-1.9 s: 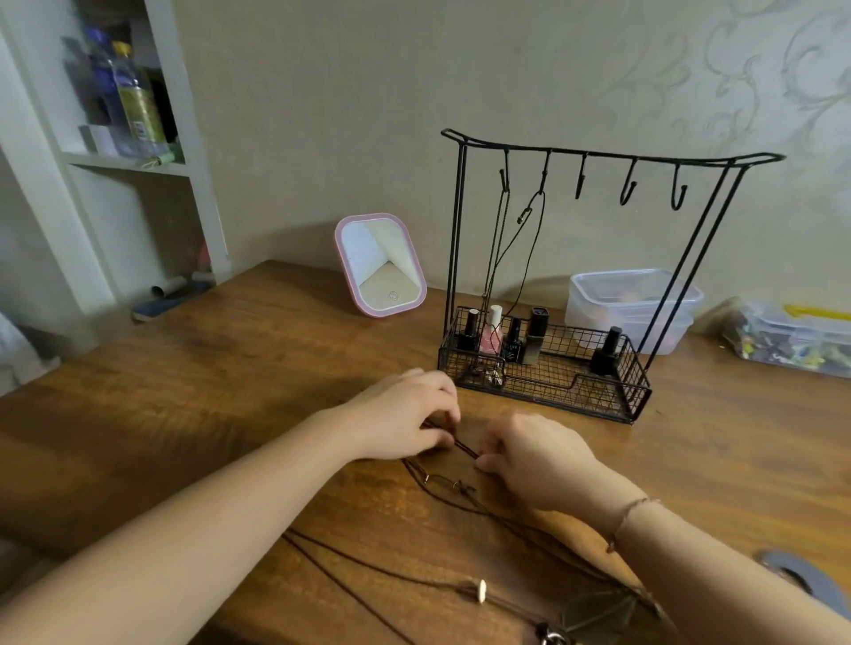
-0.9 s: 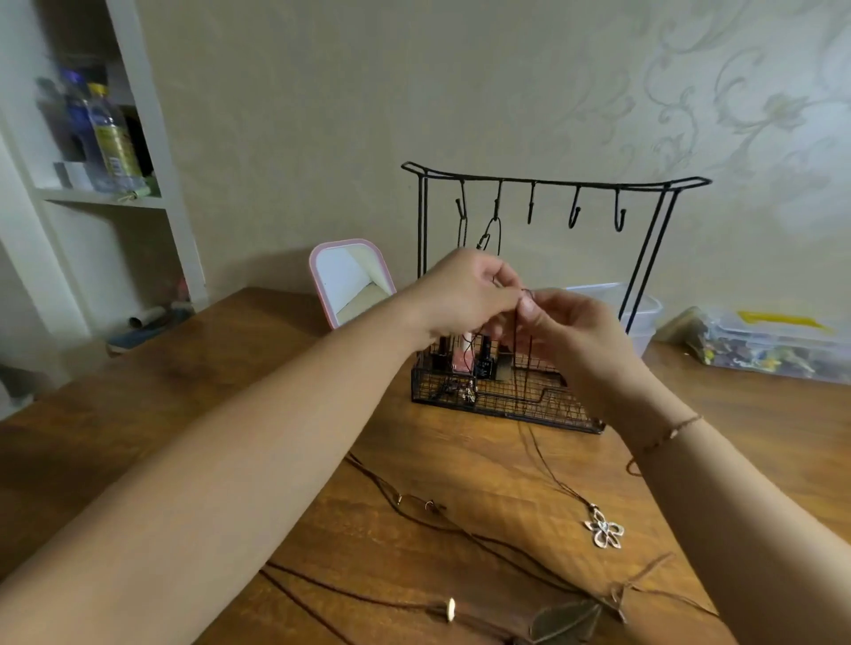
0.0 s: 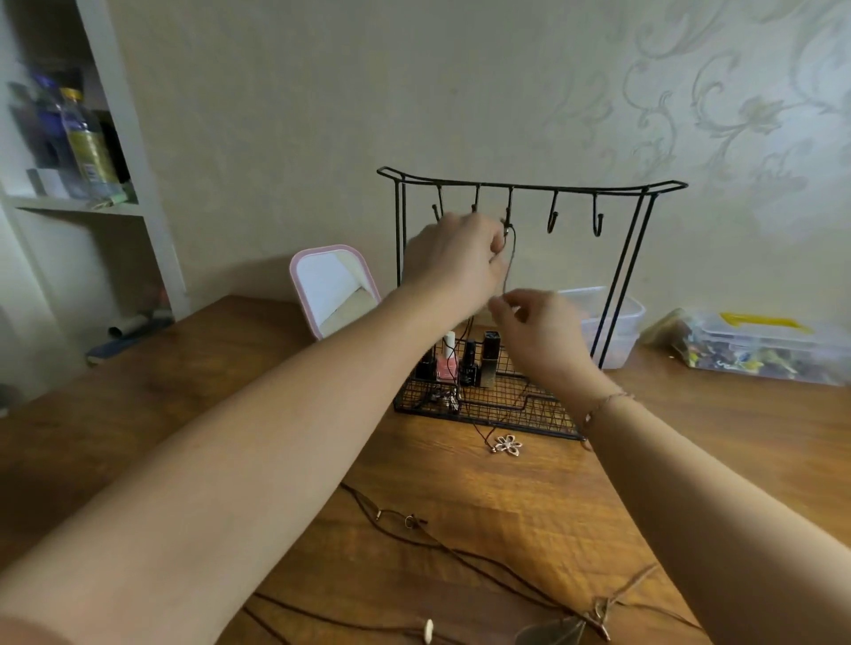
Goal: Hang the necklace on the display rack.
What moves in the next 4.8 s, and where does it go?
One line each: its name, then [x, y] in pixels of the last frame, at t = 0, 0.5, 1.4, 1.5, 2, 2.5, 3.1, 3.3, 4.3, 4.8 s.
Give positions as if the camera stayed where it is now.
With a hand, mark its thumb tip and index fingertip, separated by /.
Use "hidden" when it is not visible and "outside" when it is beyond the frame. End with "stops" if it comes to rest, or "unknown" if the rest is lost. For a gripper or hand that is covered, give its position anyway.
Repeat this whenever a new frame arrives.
black cord necklace with silver flower pendant: [503, 443] [496, 356] [491, 288] stops
brown cord necklace with round disc pendant: [499, 572] [499, 572] [499, 572] [499, 572] [474, 453] [593, 252] [568, 290] [547, 312] [545, 271] [537, 289]
left hand: [497, 249]/[495, 255] [503, 236]/[516, 257] [452, 412]/[456, 402] [445, 496]/[444, 479] [463, 434]/[452, 446] [562, 216]/[546, 221] [541, 224]/[532, 230] [544, 268]/[542, 277] [552, 263]/[560, 296] [527, 325]/[534, 353]
right hand: [491, 295]/[488, 315] [461, 412]/[474, 447] [495, 400]/[487, 390] [447, 495]/[453, 489] [478, 446]/[470, 455] [611, 267]/[610, 304] [573, 302]/[559, 332] [539, 332]/[529, 361] [508, 337]/[502, 347] [497, 413]/[508, 382]

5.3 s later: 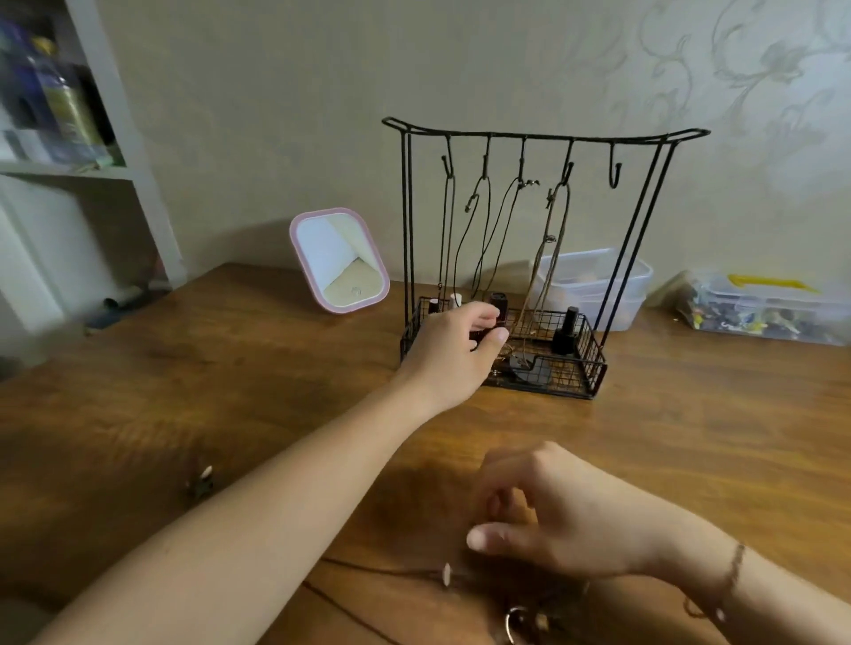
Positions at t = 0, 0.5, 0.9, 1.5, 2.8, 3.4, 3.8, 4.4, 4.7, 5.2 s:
brown cord necklace with leaf pendant and beads: [512, 614] [527, 609] [527, 610] [521, 617] [609, 499] [599, 462] [664, 413] [648, 321] [623, 344] [593, 308]
left hand: [501, 330]/[499, 308] [482, 472]/[484, 419] [397, 335]/[415, 348] [216, 314]/[235, 302] [245, 314]/[250, 315] [538, 350]/[545, 373] [596, 260]/[597, 264] [607, 141]/[597, 152] [608, 212]/[600, 221] [605, 271]/[597, 285]
right hand: [465, 534]/[474, 522] [483, 429]/[487, 445] [517, 497]/[526, 508] [518, 553]/[488, 531] [532, 383]/[543, 417] [563, 348]/[576, 393] [631, 279]/[644, 317] [654, 164]/[637, 188] [618, 223]/[589, 248] [567, 350]/[561, 379]

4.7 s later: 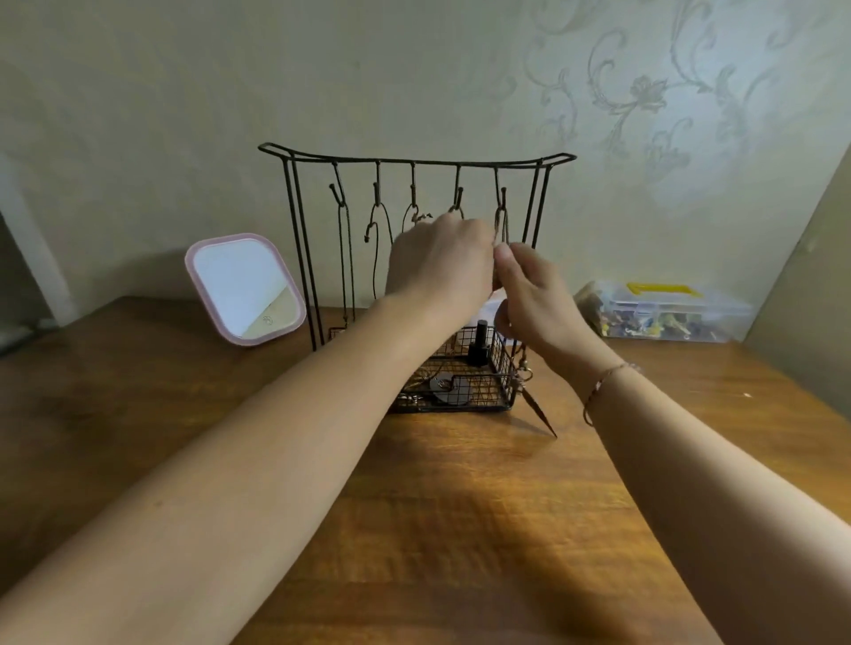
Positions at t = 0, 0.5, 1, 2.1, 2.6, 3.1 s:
brown cord necklace with leaf pendant and beads: [521, 362] [490, 328] [514, 281] [489, 271] [489, 294] [491, 284]
left hand: [489, 236]/[485, 244] [492, 292]/[488, 307] [478, 403]/[480, 359] [455, 395]/[463, 386] [431, 374]/[428, 376] [446, 395]/[448, 388]
right hand: [501, 245]/[480, 270] [464, 373]/[461, 403] [520, 292]/[509, 320] [469, 296]/[460, 317] [452, 377]/[481, 381] [415, 341]/[421, 346]

